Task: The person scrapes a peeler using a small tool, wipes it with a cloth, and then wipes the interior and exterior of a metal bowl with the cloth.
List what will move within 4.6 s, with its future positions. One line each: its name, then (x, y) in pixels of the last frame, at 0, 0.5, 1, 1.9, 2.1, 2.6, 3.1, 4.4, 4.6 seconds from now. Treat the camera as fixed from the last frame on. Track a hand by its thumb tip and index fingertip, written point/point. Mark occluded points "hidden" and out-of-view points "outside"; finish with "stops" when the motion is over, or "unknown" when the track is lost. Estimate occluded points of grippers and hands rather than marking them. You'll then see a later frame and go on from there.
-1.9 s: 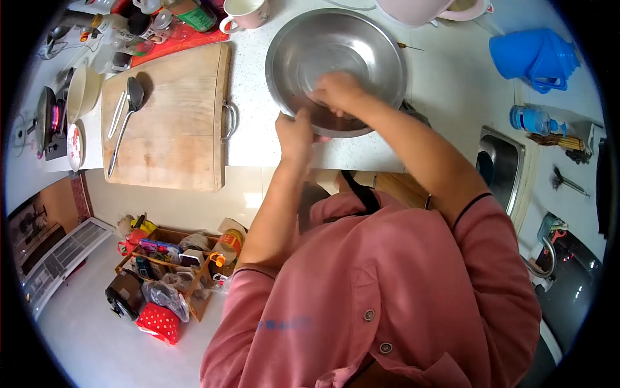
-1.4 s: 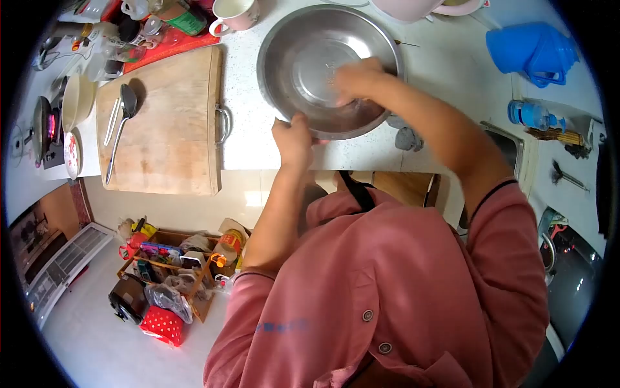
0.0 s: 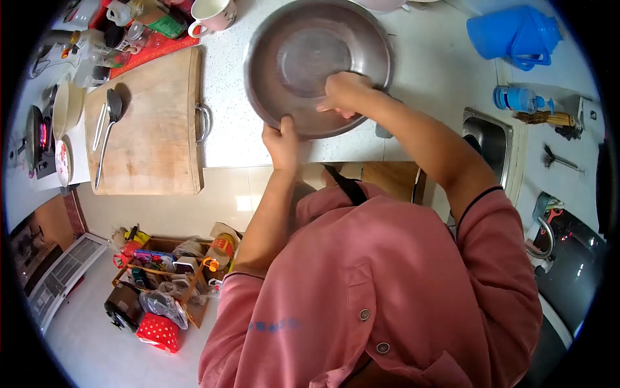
large stainless steel bowl: (319, 67) (331, 61) (365, 47) (358, 55) (359, 51) (414, 62) (490, 135) (504, 182) (509, 180)
left hand: (286, 119)/(289, 117) (293, 115)/(297, 114) (323, 102)/(320, 94) (351, 129)/(367, 103) (358, 126)/(369, 96) (357, 103)/(380, 81) (450, 126)/(449, 125) (489, 186)/(488, 178) (495, 183)/(488, 175)
right hand: (329, 110)/(343, 109) (352, 92)/(364, 90) (398, 110)/(397, 92) (391, 119)/(393, 107) (394, 117)/(398, 104) (434, 127)/(434, 116) (494, 184)/(486, 173) (496, 227)/(502, 228) (491, 205)/(495, 198)

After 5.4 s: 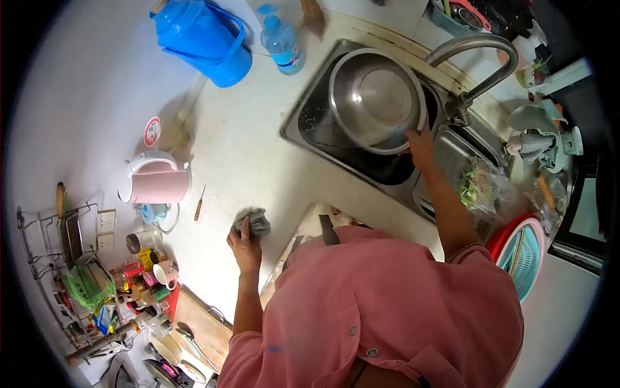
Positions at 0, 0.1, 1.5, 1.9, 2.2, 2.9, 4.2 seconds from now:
large stainless steel bowl: (377, 101) (374, 99) (194, 246) (184, 272) (173, 266) (178, 264) (176, 251)
gray cloth: (253, 223) (251, 222) (209, 264) (192, 280) (195, 281) (204, 261) (200, 249)
left hand: (256, 238)/(247, 218) (252, 235)/(243, 217) (216, 277)/(206, 267) (209, 295)/(204, 286) (211, 295)/(204, 286) (223, 283)/(215, 271) (217, 273)/(210, 264)
right hand: (405, 133)/(412, 105) (406, 129)/(412, 95) (227, 250)/(225, 231) (207, 269)/(202, 252) (210, 279)/(209, 268) (216, 262)/(204, 251) (204, 246)/(198, 232)

